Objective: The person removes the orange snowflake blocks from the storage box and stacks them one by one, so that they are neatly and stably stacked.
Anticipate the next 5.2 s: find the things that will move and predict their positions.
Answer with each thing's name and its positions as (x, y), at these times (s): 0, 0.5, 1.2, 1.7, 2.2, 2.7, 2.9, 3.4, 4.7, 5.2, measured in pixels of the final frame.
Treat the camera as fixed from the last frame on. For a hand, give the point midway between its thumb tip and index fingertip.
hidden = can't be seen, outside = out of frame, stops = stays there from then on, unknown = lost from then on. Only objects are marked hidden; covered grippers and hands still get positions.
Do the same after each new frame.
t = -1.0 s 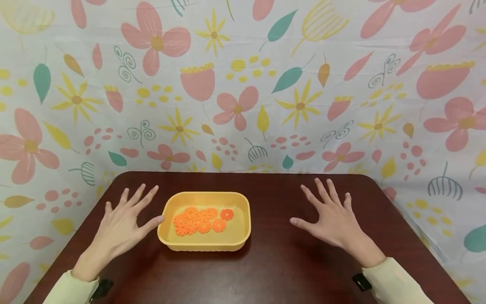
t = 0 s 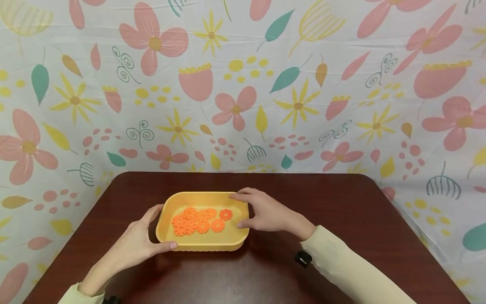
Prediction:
orange snowflake block: (217, 225) (217, 225) (217, 225) (216, 226) (216, 227) (216, 226) (216, 227) (216, 228) (227, 212) (246, 207)
right hand: (240, 212) (225, 221) (227, 226) (226, 229) (226, 228) (225, 230) (225, 230) (224, 230) (235, 213) (255, 209)

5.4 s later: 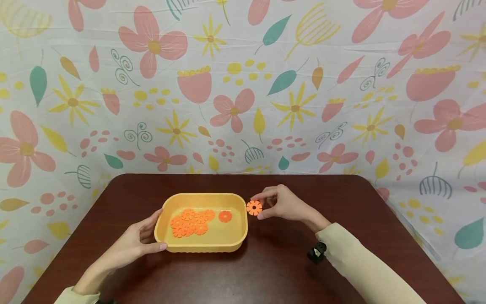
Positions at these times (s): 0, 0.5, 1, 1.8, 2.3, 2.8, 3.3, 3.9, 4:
orange snowflake block: (254, 208) (271, 210) (279, 213) (280, 214) (279, 216) stops
right hand: (262, 209) (279, 211) (288, 214) (288, 217) (287, 217) (288, 219) (288, 219) (287, 216) (286, 215)

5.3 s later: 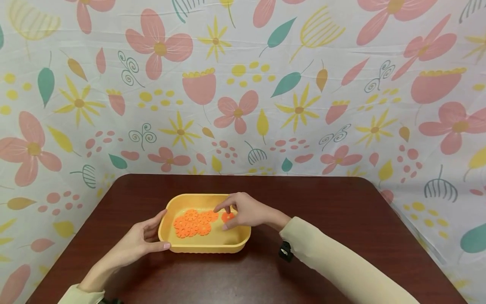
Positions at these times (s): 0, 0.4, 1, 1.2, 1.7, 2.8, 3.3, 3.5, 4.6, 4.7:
orange snowflake block: (204, 229) (204, 229) (204, 229) (204, 229) (204, 229) (207, 230) (207, 230) (207, 230) (215, 219) (220, 216)
right hand: (226, 221) (217, 225) (213, 230) (213, 230) (211, 233) (215, 232) (213, 233) (213, 233) (220, 222) (225, 219)

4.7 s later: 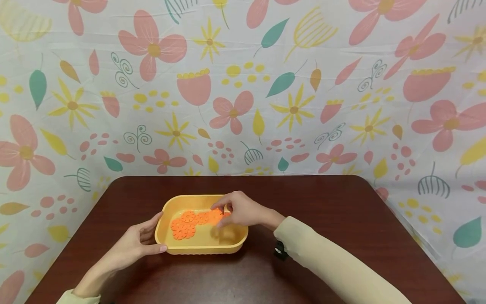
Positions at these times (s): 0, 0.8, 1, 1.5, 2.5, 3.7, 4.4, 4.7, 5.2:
orange snowflake block: (216, 216) (262, 204) (272, 207) (281, 214) (279, 218) stops
right hand: (221, 219) (269, 206) (278, 209) (289, 215) (287, 219) (288, 219) (287, 219) (283, 215) (255, 212)

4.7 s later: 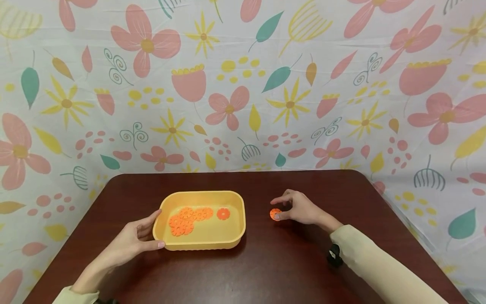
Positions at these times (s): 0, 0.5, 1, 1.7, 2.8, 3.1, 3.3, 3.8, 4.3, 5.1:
right hand: (280, 211) (252, 208) (221, 217) (199, 228) (194, 229) (198, 230) stops

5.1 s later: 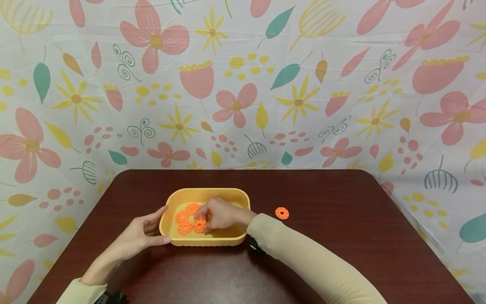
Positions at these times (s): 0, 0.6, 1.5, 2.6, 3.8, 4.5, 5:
orange snowflake block: (200, 225) (202, 219) (226, 199) (277, 206) (283, 211) stops
right hand: (207, 227) (211, 221) (234, 201) (285, 207) (292, 212) stops

